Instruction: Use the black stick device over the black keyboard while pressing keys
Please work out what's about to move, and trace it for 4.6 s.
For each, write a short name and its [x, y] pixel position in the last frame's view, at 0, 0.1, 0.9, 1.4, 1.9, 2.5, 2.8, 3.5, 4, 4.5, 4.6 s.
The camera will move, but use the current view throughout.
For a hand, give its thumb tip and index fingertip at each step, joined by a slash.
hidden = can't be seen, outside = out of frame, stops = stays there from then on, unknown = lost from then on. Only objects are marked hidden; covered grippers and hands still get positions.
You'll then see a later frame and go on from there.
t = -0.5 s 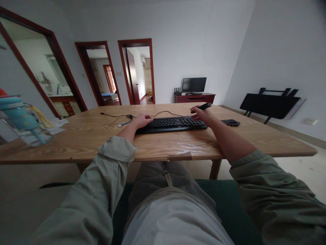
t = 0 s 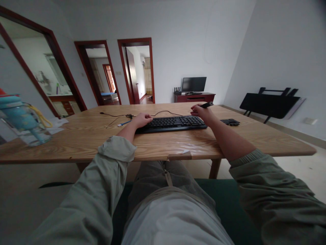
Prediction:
black stick device: [204, 106] [204, 106] [203, 106] [204, 106] [204, 105] [205, 105] [205, 105] [203, 105] [203, 106] [199, 108] [198, 108]
right hand: [193, 109]/[192, 109] [193, 108]/[193, 108] [193, 101]/[191, 106] [192, 106]/[192, 105] [193, 104]/[193, 105] [194, 108]/[193, 105] [194, 108]/[193, 105] [193, 106]/[192, 108] [192, 108]/[191, 108] [188, 114]/[186, 113] [188, 114]/[185, 115]

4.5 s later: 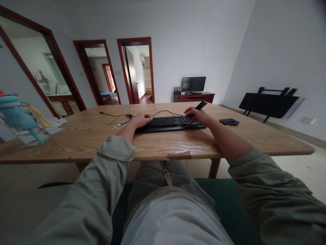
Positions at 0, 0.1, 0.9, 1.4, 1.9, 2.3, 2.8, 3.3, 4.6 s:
black stick device: [199, 108] [197, 108] [197, 109] [197, 108] [197, 109] [195, 109] [192, 113] [193, 113] hidden
right hand: [188, 113]/[186, 113] [187, 114]/[185, 114] [187, 112]/[186, 113] [187, 113]/[186, 114] [188, 112]/[186, 114] [187, 113]/[185, 114] [185, 118]/[185, 120] [186, 119]/[185, 120] unknown

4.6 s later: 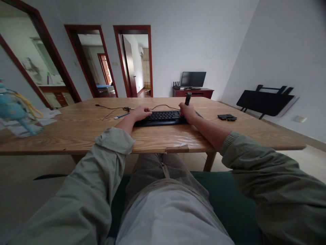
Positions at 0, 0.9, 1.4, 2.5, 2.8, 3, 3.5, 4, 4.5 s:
black stick device: hidden [175, 100] [195, 87] [179, 141] [180, 135] [186, 132] [183, 128] [177, 126] [157, 133]
left hand: [152, 114]/[151, 115] [153, 114]/[151, 116] [157, 110]/[156, 112] [162, 112]/[161, 113] [136, 108]/[134, 110] [127, 112]/[127, 113] [122, 114]/[122, 116] [118, 117]/[120, 117] [114, 116]/[116, 116]

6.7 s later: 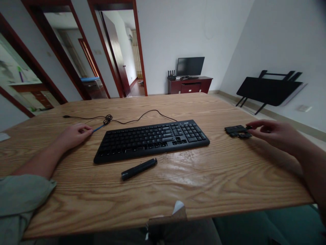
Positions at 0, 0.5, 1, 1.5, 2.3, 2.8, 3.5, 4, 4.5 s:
right hand: [245, 131]/[247, 128] [245, 134]/[245, 131] [251, 133]/[245, 131] [247, 134]/[244, 134] [244, 137]/[241, 138] [241, 140]/[240, 138] [242, 138]/[240, 135] [246, 140]/[243, 137] [242, 140]/[242, 138]

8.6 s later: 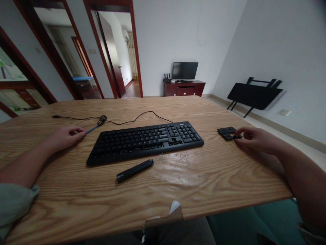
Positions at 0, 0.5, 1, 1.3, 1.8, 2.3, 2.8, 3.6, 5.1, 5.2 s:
right hand: [235, 140]/[235, 137] [235, 139]/[234, 138] [237, 139]/[237, 138] [237, 140]/[238, 139] [236, 140]/[235, 138] [243, 134]/[244, 136] [239, 135]/[241, 138] [237, 134]/[239, 139] [241, 132]/[241, 134] [241, 133]/[241, 135]

